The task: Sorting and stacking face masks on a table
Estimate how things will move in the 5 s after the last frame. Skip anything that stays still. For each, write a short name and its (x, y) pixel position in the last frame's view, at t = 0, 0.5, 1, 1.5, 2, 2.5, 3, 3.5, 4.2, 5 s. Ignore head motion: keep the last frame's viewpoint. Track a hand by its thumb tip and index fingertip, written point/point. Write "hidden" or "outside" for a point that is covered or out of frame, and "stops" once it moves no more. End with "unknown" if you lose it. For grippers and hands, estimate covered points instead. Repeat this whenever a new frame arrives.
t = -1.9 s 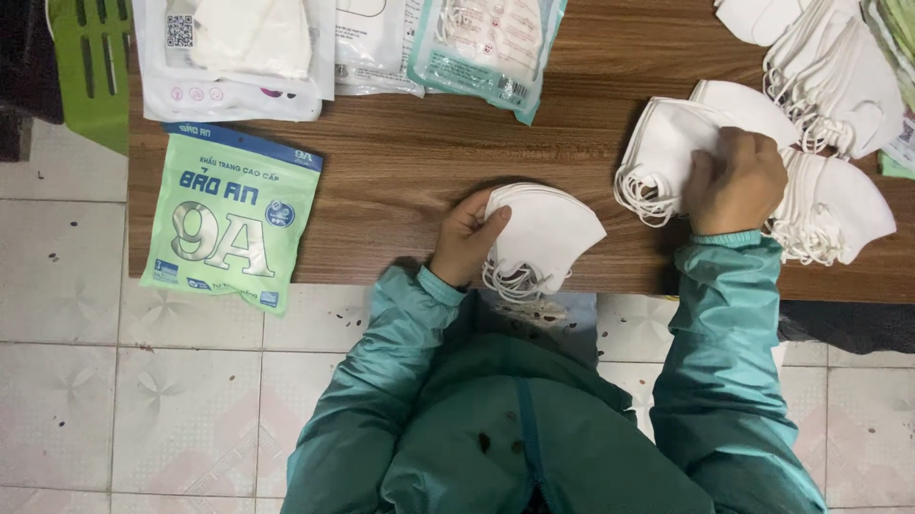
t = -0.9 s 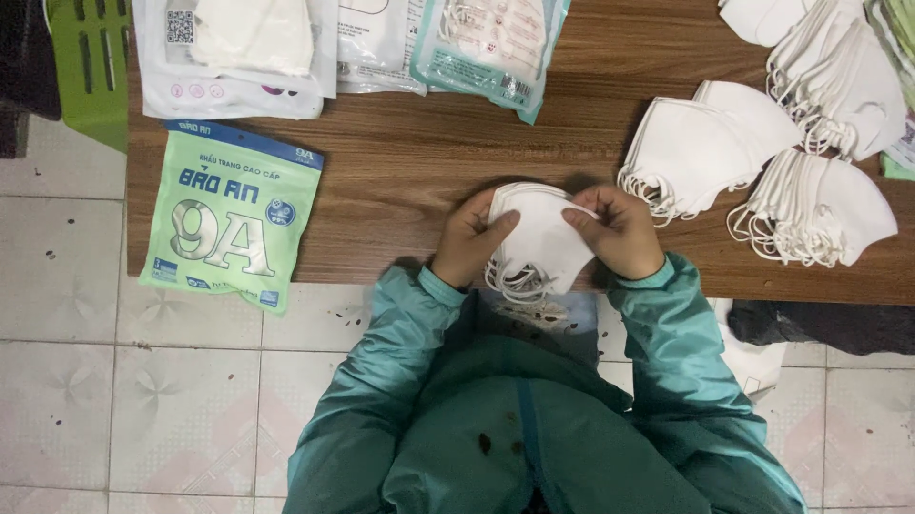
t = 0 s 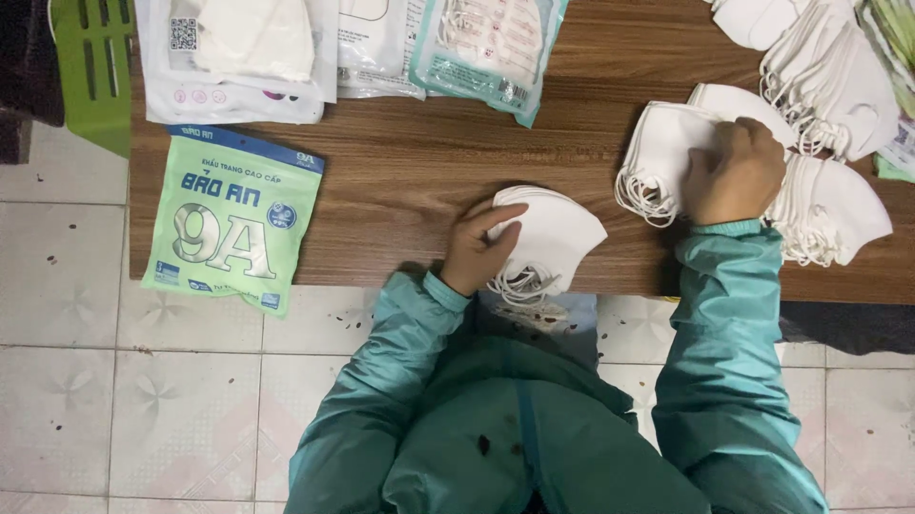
white face mask: (678, 150) (654, 177) (546, 246) (548, 241) (549, 239) hidden hidden hidden hidden hidden
white face mask: hidden hidden (680, 152) (680, 152) (679, 159) (554, 247) (556, 244) (557, 244) hidden hidden
white face mask: hidden hidden hidden hidden hidden (685, 152) (685, 152) (682, 152) (614, 235) (550, 246)
left hand: (518, 224)/(525, 207) (515, 224)/(524, 210) (510, 214)/(512, 215) (509, 214)/(517, 214) (510, 217)/(513, 215) (500, 212)/(513, 213) (510, 213)/(516, 208) (513, 213)/(519, 211) (512, 214)/(520, 206) (524, 219)/(526, 210)
right hand: (697, 155)/(718, 126) (684, 172)/(707, 162) (563, 227)/(569, 210) (685, 154)/(721, 115) (729, 148)/(731, 141) (578, 217)/(580, 205) (609, 182)/(613, 172) (687, 160)/(736, 111) (625, 217)/(639, 204) (571, 223)/(577, 218)

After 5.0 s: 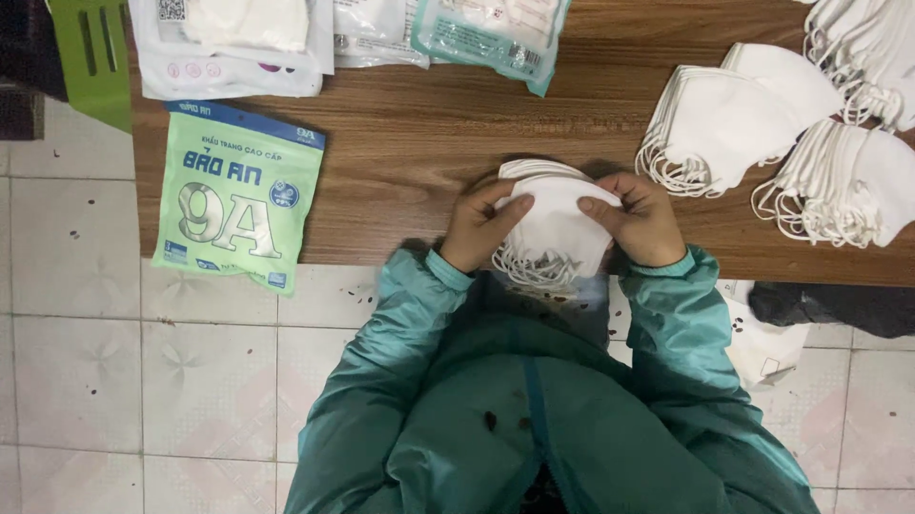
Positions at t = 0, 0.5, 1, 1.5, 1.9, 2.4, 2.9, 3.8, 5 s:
stack of white face masks: (552, 221) (530, 220) (449, 216) (545, 221) (544, 221) (517, 231) (531, 234) (516, 232) (532, 228)
white face mask: (558, 226) (533, 222) (449, 216) (548, 219) (546, 219) hidden hidden hidden hidden
small bunch of white face masks: hidden (550, 172) (548, 207) (685, 132) (669, 133) stops
white face mask: hidden hidden hidden hidden (697, 133) (557, 237) (536, 238) (519, 233) (536, 227)
left hand: (530, 196)/(533, 187) (478, 198)/(486, 191) (399, 192)/(407, 179) (510, 191)/(527, 182) (508, 192)/(524, 178) (508, 191)/(522, 187) (501, 191)/(517, 186) (505, 194)/(524, 189) (505, 193)/(520, 182)
right hand: (582, 199)/(589, 194) (613, 185)/(620, 176) (544, 209)/(564, 167) (701, 136)/(749, 99) (730, 132)/(736, 121) (580, 212)/(585, 204) (565, 217)/(571, 213) (541, 205)/(545, 195) (639, 151)/(649, 161)

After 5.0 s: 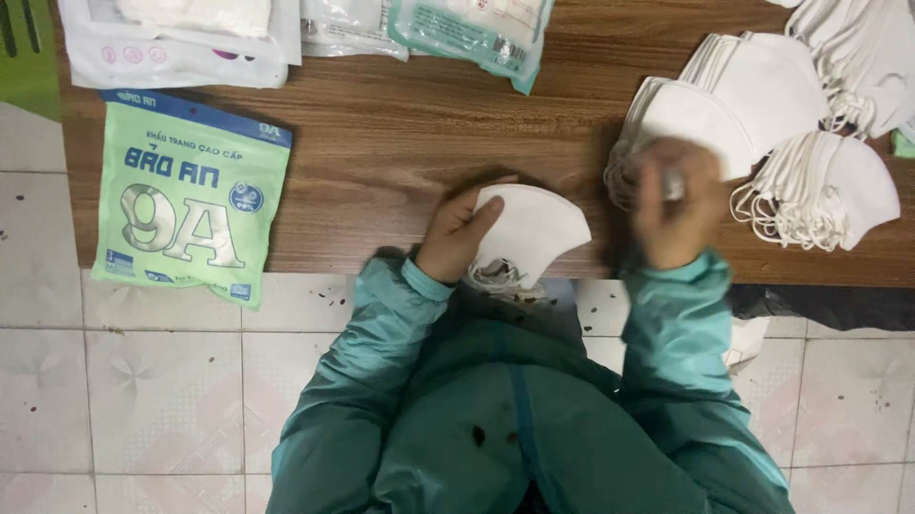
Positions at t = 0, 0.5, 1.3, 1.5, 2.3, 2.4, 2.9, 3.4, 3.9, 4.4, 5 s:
white face mask: (695, 126) (683, 138) (685, 153) (595, 244) (535, 242) (535, 242) (539, 232) (538, 232) (538, 229) hidden hidden
white face mask: hidden hidden hidden (692, 145) (692, 145) (692, 145) (692, 145) (678, 142) (670, 179) (533, 248) (539, 241)
right hand: (643, 155)/(652, 166) (690, 141)/(723, 106) (731, 139)/(741, 147) (617, 206)/(635, 187) (540, 208)/(547, 194) (539, 209)/(550, 194) (684, 148)/(724, 100) (694, 143)/(723, 111) (701, 158)/(727, 156) (541, 212)/(552, 198) (678, 140)/(686, 138)

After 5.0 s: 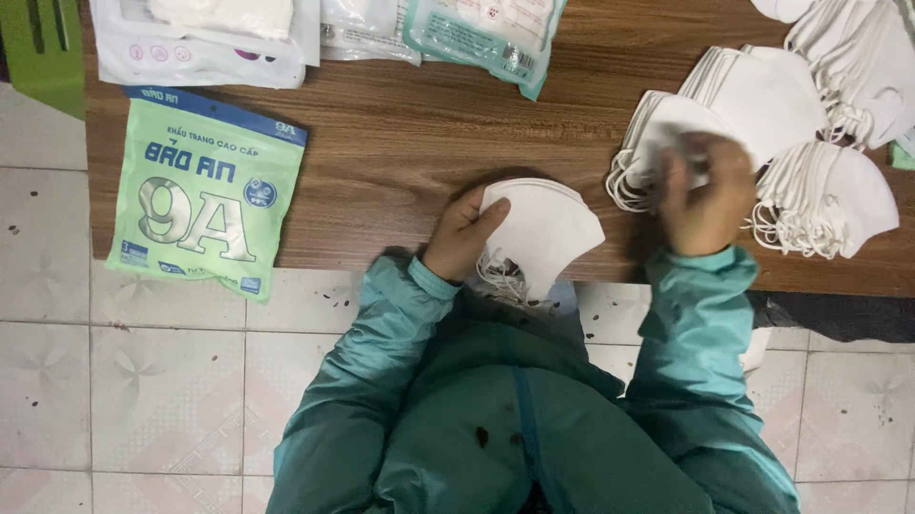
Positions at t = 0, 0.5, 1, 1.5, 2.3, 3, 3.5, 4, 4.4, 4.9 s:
stack of white face masks: (538, 233) (538, 232) (520, 234) (533, 235) (541, 231) (539, 230) (527, 233) (524, 232) (517, 230) (524, 233)
white face mask: (683, 143) (678, 146) (567, 236) (538, 237) (547, 232) (545, 231) hidden hidden hidden hidden
white face mask: hidden hidden (687, 146) (687, 146) (678, 143) (688, 148) (553, 239) (530, 234) (580, 248) (542, 244)
left hand: (506, 203)/(519, 191) (507, 202)/(522, 190) (504, 191)/(518, 186) (500, 191)/(517, 183) (509, 205)/(518, 191) (507, 203)/(517, 188) (503, 196)/(517, 188) (492, 189)/(512, 185) (496, 188)/(515, 184) (499, 192)/(517, 192)
right hand: (677, 145)/(684, 144) (695, 150)/(712, 138) (584, 214)/(593, 202) (552, 208)/(561, 200) (686, 154)/(732, 108) (746, 147)/(757, 140) (576, 207)/(592, 184) (561, 197)/(566, 195) (602, 210)/(613, 201) (549, 219)/(558, 204)

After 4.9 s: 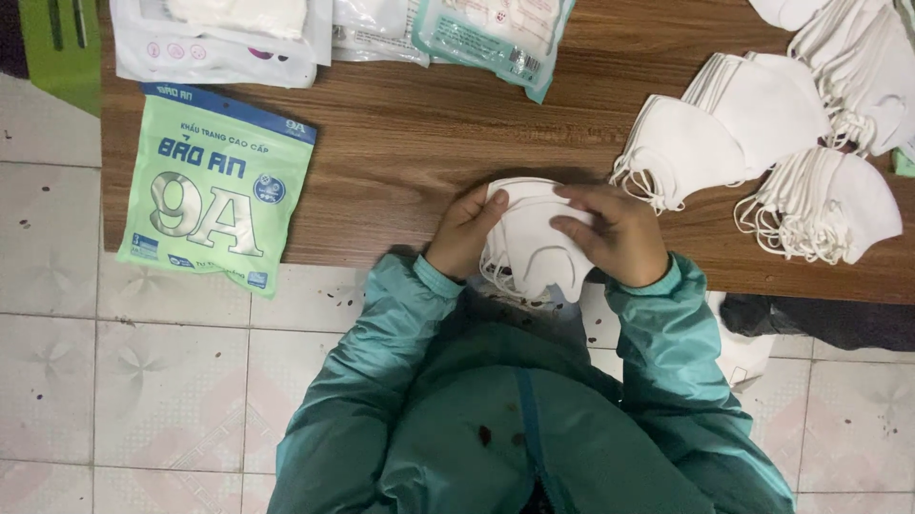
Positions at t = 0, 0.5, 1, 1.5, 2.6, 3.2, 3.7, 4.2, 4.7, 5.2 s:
white face mask: (686, 144) (686, 144) (686, 144) (686, 144) (543, 227) (547, 224) (548, 222) hidden hidden hidden
white face mask: hidden hidden hidden hidden (684, 144) (684, 144) (677, 146) (570, 224) (546, 227) (552, 223)
left hand: (505, 191)/(522, 191) (509, 193)/(526, 192) (494, 187)/(519, 198) (508, 204)/(492, 158) (504, 194)/(519, 190) (512, 191)/(523, 187) (506, 189)/(481, 218) (499, 192)/(512, 195) (505, 194)/(519, 193) (511, 193)/(487, 220)
right hand: (553, 217)/(562, 203) (574, 216)/(581, 205) (552, 203)/(558, 192) (687, 150)/(719, 129) (564, 198)/(573, 182) (689, 145)/(722, 123) (713, 146)/(719, 142) (595, 200)/(604, 186) (568, 199)/(574, 194) (683, 143)/(718, 109)

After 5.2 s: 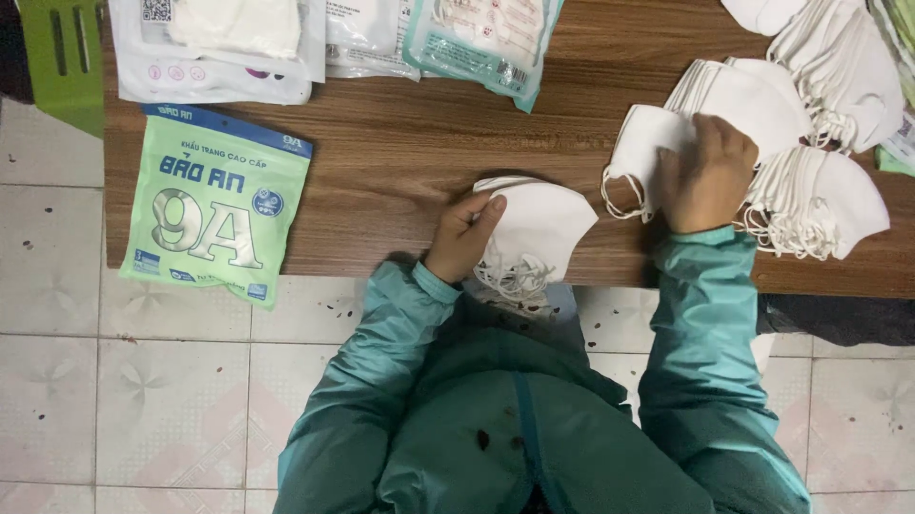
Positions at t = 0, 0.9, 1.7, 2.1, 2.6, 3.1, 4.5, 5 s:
white face mask: (655, 151) (650, 156) (555, 233) (541, 234) (547, 232) (545, 230) hidden hidden
white face mask: hidden hidden (666, 157) (666, 157) (649, 160) (654, 156) (552, 232) (552, 234)
left hand: (500, 201)/(478, 227) (498, 201)/(476, 226) (494, 204)/(507, 202) (498, 202)/(511, 198) (506, 201)/(514, 195) (506, 202)/(489, 226) (509, 204)/(510, 218) (510, 206)/(488, 228)
right hand: (664, 148)/(695, 114) (680, 148)/(688, 146) (575, 196)/(579, 184) (553, 198)/(558, 188) (661, 151)/(676, 128) (700, 146)/(704, 143) (712, 128)/(707, 115) (728, 118)/(789, 57)

